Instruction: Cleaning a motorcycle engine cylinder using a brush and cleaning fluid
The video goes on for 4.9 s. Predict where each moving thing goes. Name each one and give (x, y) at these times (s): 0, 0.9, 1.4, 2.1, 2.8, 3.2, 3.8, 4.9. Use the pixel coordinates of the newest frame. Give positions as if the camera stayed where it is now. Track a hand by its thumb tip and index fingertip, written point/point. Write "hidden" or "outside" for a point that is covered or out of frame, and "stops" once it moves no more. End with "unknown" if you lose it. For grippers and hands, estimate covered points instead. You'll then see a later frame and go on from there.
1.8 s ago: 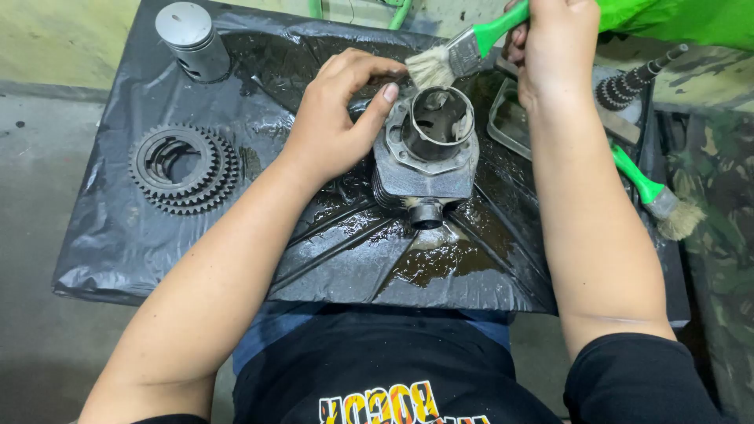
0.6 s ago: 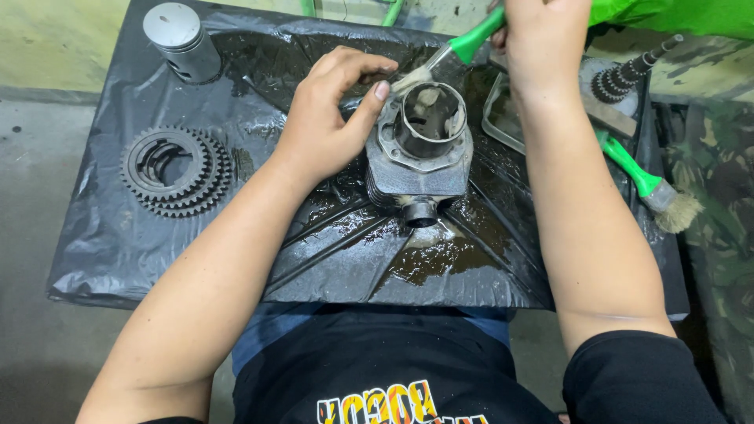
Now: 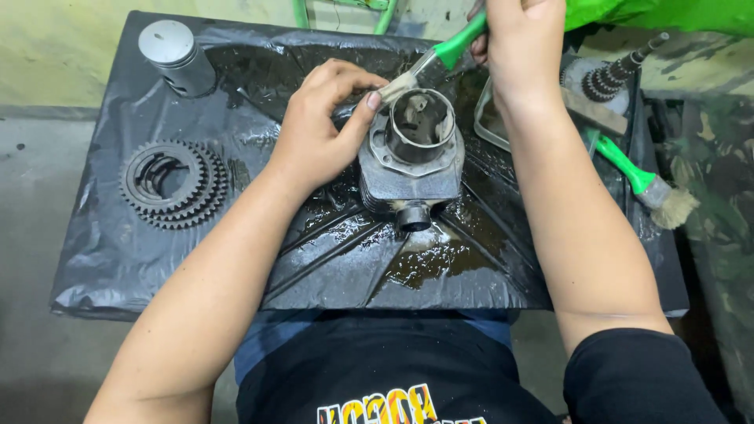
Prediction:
green-handled paintbrush: (449, 52) (437, 58) (445, 54) (430, 59) (452, 52) (458, 45) (477, 31) (486, 25)
right hand: outside/(499, 14) outside/(486, 29) outside/(490, 19) outside/(480, 28) outside/(497, 13) outside/(486, 15) outside/(511, 13) outside/(516, 26)

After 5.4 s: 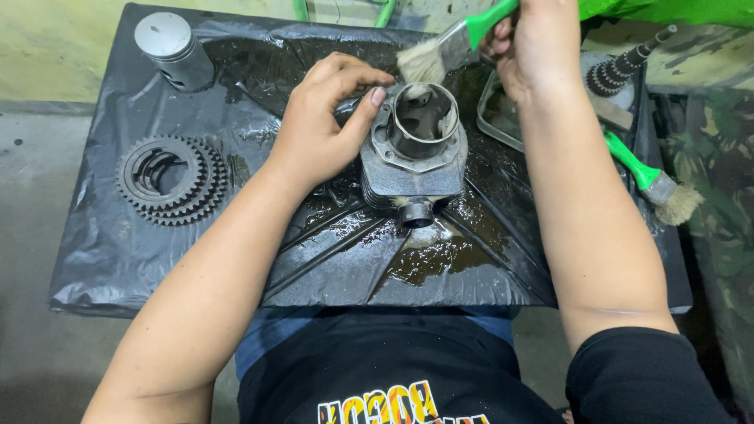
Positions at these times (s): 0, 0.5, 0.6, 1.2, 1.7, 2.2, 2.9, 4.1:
green-handled paintbrush: (478, 29) (465, 37) (474, 24) (478, 25) (476, 26) (472, 31) (463, 42) (462, 45)
right hand: outside/(523, 5) outside/(494, 6) outside outside/(542, 0) outside outside outside outside

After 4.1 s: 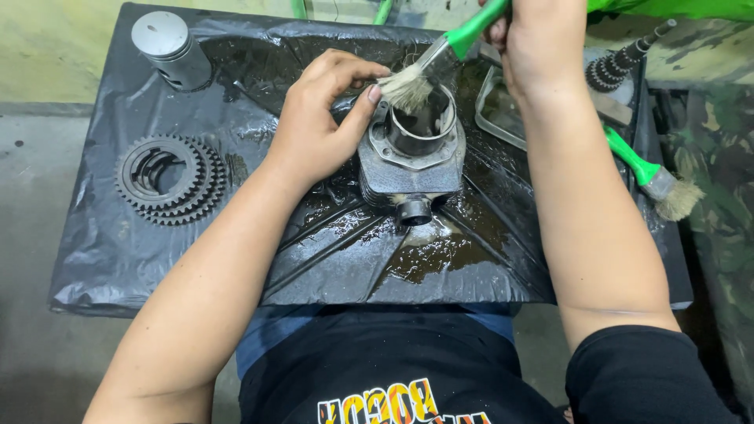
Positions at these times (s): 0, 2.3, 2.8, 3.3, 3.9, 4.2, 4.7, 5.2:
green-handled paintbrush: (459, 41) hidden hidden hidden (553, 3) (547, 4) (535, 20) (517, 56)
left hand: (376, 89)/(385, 74) (374, 88)/(384, 73) (375, 89)/(385, 74) (401, 101)/(426, 67) (383, 75)/(406, 57) (363, 71)/(385, 55) (361, 77)/(370, 39) (364, 78)/(369, 53)

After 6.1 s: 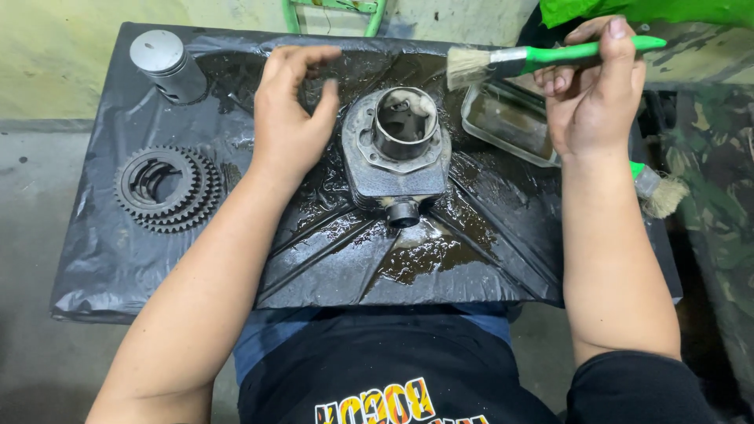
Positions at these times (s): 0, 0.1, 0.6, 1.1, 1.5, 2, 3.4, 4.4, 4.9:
green-handled paintbrush: (538, 58) (547, 55) (520, 80) (498, 83) (499, 81) (513, 65) (507, 62) (476, 67) (487, 74)
left hand: (325, 86)/(338, 59) (338, 78)/(342, 78) (345, 85)/(352, 72) (348, 88)/(358, 86) (353, 94)/(362, 90) stops
right hand: (618, 25)/(577, 45) (624, 26)/(577, 44) (589, 29)/(548, 60) (561, 44)/(526, 68) (561, 43)/(526, 66) (574, 36)/(540, 60) (561, 39)/(543, 55) (526, 65)/(517, 51) (555, 44)/(539, 52)

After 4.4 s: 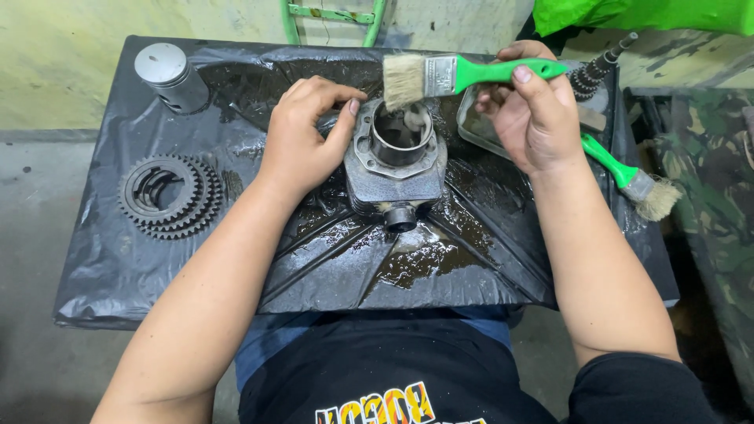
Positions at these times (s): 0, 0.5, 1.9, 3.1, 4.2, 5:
green-handled paintbrush: (470, 74) (481, 81) (465, 86) (461, 77) (445, 154) (457, 101)
left hand: (353, 104)/(362, 100) (353, 103)/(363, 99) (353, 104)/(363, 99) (352, 103)/(362, 97) (342, 96)/(362, 84) (335, 94)/(360, 82)
right hand: (518, 72)/(509, 59) (546, 52)/(531, 60) (527, 68)/(517, 67) (531, 71)/(513, 61) (509, 187)/(480, 170) (523, 65)/(504, 83)

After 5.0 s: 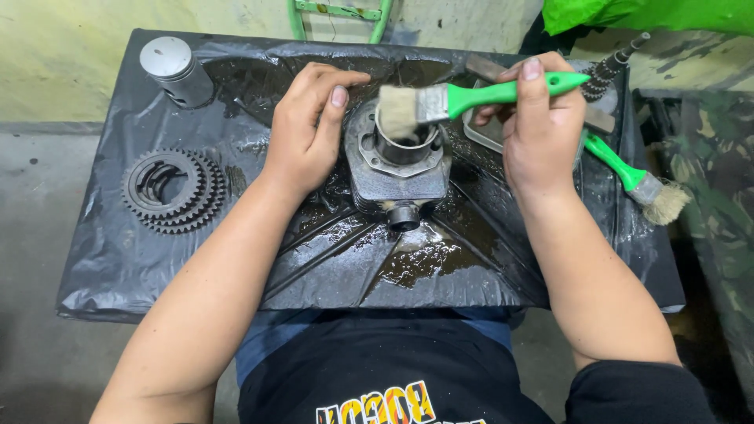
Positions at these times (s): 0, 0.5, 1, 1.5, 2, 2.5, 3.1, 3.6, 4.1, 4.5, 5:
green-handled paintbrush: (463, 100) (435, 108) (486, 106) (514, 99) (493, 83) (475, 95) (473, 104) (489, 121) (556, 95) (519, 95) (515, 96)
right hand: (531, 64)/(511, 83) (502, 92)/(488, 91) (561, 58)/(541, 82) (605, 50)/(574, 75) (576, 59)/(545, 61) (541, 69)/(523, 78) (538, 63)/(515, 84) (560, 66)/(533, 100) (640, 41)/(610, 65) (561, 51)/(554, 75) (540, 59)/(537, 82)

